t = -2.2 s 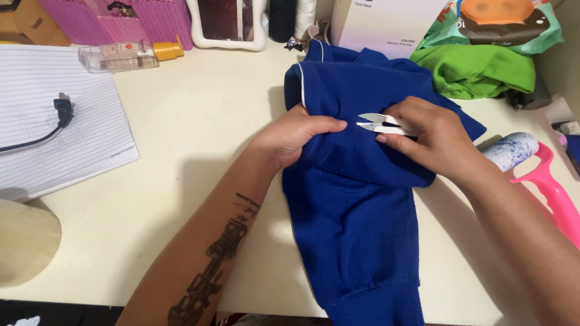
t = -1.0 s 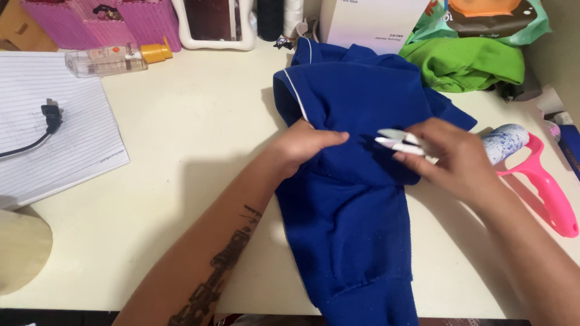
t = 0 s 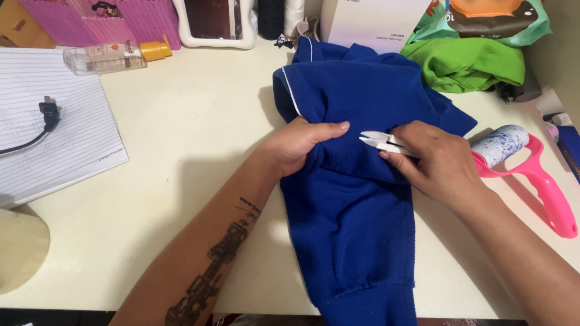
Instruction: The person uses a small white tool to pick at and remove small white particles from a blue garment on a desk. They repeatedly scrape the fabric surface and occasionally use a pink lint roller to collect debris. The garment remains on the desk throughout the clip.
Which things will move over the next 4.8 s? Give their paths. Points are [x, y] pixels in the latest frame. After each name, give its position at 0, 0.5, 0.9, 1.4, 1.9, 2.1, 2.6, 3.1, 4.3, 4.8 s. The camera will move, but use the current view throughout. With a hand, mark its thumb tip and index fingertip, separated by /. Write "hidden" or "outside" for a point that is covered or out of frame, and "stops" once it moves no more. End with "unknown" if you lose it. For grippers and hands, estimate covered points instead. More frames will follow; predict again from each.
small white thread snips: [388, 142] [392, 137] [391, 135] [383, 133] [382, 132] [383, 131] [377, 131] [389, 128] [382, 137] [389, 150]
left hand: [345, 124]/[355, 120] [340, 140]/[345, 109] [341, 141]/[338, 103] [341, 143]/[342, 108] [341, 142]/[347, 115] [342, 138]/[346, 111] [344, 140]/[349, 116] [340, 133]/[346, 108] [342, 137]/[350, 117] [343, 127]/[351, 132]
right hand: [385, 154]/[394, 141] [389, 152]/[394, 133] [392, 150]/[398, 129] [382, 146]/[388, 129] [384, 145]/[391, 129] [381, 145]/[391, 127] [384, 140]/[389, 124] [391, 142]/[401, 120] [382, 151]/[391, 132] [385, 163]/[399, 146]

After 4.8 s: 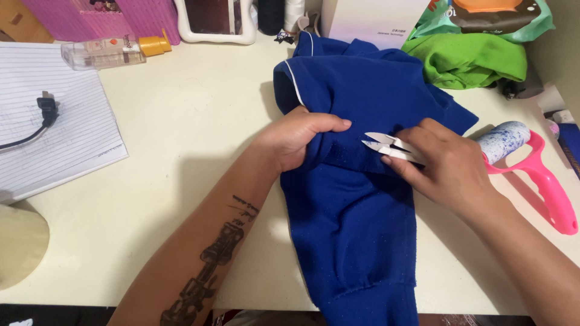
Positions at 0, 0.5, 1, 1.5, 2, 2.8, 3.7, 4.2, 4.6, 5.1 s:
small white thread snips: [391, 146] [393, 141] [386, 139] [399, 136] [392, 135] [387, 132] [390, 128] [431, 144] [420, 153] [404, 152]
left hand: [344, 122]/[353, 127] [346, 125]/[353, 129] [348, 131]/[354, 132] [337, 129]/[346, 124] [335, 137]/[349, 124] [328, 142]/[339, 127] [329, 143]/[340, 131] [364, 143]/[363, 133] [346, 133]/[357, 136] [346, 138]/[356, 141]
right hand: [387, 159]/[401, 141] [391, 154]/[402, 136] [384, 150]/[393, 135] [395, 152]/[402, 132] [390, 146]/[398, 134] [389, 145]/[393, 127] [393, 140]/[397, 126] [429, 162]/[438, 137] [417, 168]/[427, 145] [407, 162]/[411, 144]

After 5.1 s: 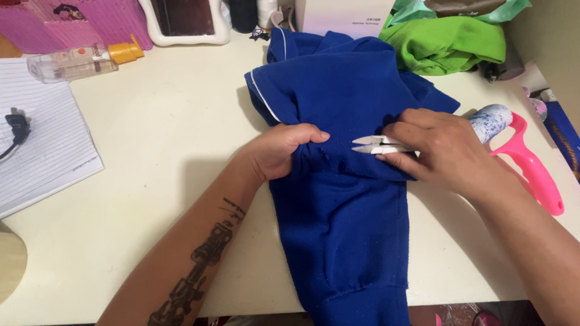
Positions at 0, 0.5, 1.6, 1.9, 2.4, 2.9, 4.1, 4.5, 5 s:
small white thread snips: [381, 145] [376, 144] [380, 140] [381, 138] [382, 132] [373, 129] [365, 123] [380, 131] [370, 132]
left hand: [323, 135]/[334, 137] [327, 138]/[338, 138] [328, 142]/[338, 137] [331, 146]/[339, 141] [327, 135]/[333, 122] [330, 138]/[337, 116] [327, 135]/[328, 108] [325, 126]/[332, 115] [327, 129]/[333, 121]
right hand: [384, 155]/[387, 136] [379, 158]/[384, 138] [379, 149]/[387, 136] [383, 150]/[389, 131] [382, 147]/[388, 127] [374, 142]/[380, 126] [368, 135]/[376, 119] [381, 146]/[390, 124] [373, 141]/[384, 127]

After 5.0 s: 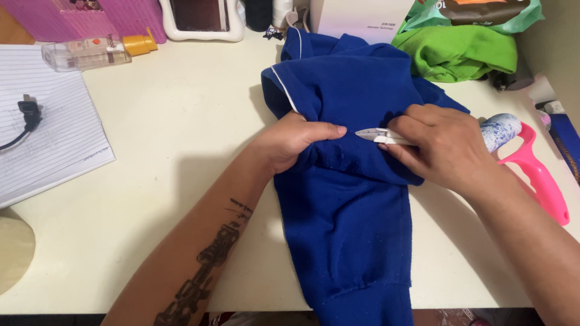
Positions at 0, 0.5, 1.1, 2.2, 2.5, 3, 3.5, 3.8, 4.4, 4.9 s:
blue garment with white piping: [349, 164] [349, 164] [348, 163] [347, 164] [347, 164] [347, 164] [348, 166] [348, 164] [360, 171] [372, 191]
small white thread snips: [383, 136] [390, 138] [391, 135] [380, 133] [379, 133] [388, 126] [408, 118] [378, 143] [362, 231] [411, 161]
left hand: [340, 130]/[345, 123] [336, 128]/[343, 130] [335, 129]/[343, 126] [337, 134]/[345, 120] [338, 135]/[345, 123] [331, 133]/[340, 114] [326, 113]/[334, 104] [298, 91]/[313, 98] [301, 125]/[305, 81] [317, 178]/[305, 104]
right hand: [386, 144]/[397, 132] [388, 151]/[397, 134] [389, 151]/[400, 129] [382, 148]/[389, 130] [382, 145]/[391, 128] [385, 142]/[394, 122] [403, 135]/[399, 116] [367, 163]/[379, 120] [368, 238]/[346, 220] [410, 174]/[410, 153]

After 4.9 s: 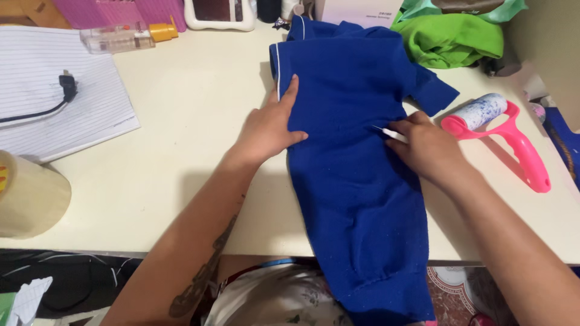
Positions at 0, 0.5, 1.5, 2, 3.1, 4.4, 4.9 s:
blue garment with white piping: [352, 152] [346, 163] [346, 163] [346, 163] [346, 163] [330, 142] [353, 128]
small white thread snips: [391, 134] [517, 146] [382, 149] [444, 139] [384, 158] [401, 149] [452, 90]
pink lint roller: [488, 120] [482, 127] [352, 127] [390, 123] [350, 138] [501, 123] [501, 123]
left hand: [303, 141]/[293, 75] [347, 200]/[357, 170] [301, 75]/[318, 68] [278, 70]/[310, 64] [294, 77]/[310, 67] [333, 78]/[334, 64] [309, 59]/[303, 51]
right hand: [390, 145]/[390, 127] [501, 161]/[536, 134] [379, 156]/[374, 134] [422, 150]/[426, 121] [375, 168]/[377, 147] [394, 169]/[399, 144] [442, 105]/[446, 90]

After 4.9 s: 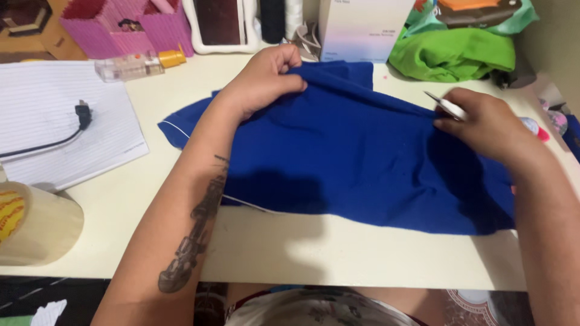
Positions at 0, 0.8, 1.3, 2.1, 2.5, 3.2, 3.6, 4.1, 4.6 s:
blue garment with white piping: [349, 149] [310, 152] [296, 154] [294, 156] [297, 156] [295, 157] [295, 158] [296, 160] [298, 161]
small white thread snips: [449, 108] [363, 116] [336, 112] [333, 114] [338, 113] [336, 119] [329, 122] [330, 122] [319, 133]
left hand: [304, 85]/[297, 78] [306, 91]/[313, 95] [309, 98]/[319, 100] [309, 92]/[326, 88] [314, 88]/[322, 84] [313, 85]/[326, 84] [312, 83]/[325, 85] [318, 90]/[320, 87] [318, 86]/[314, 83]
right hand: [439, 123]/[443, 108] [364, 133]/[366, 99] [349, 120]/[336, 102] [350, 118]/[337, 104] [344, 127]/[336, 106] [347, 131]/[333, 111] [338, 131]/[331, 114] [340, 133]/[332, 114] [327, 141]/[322, 124]

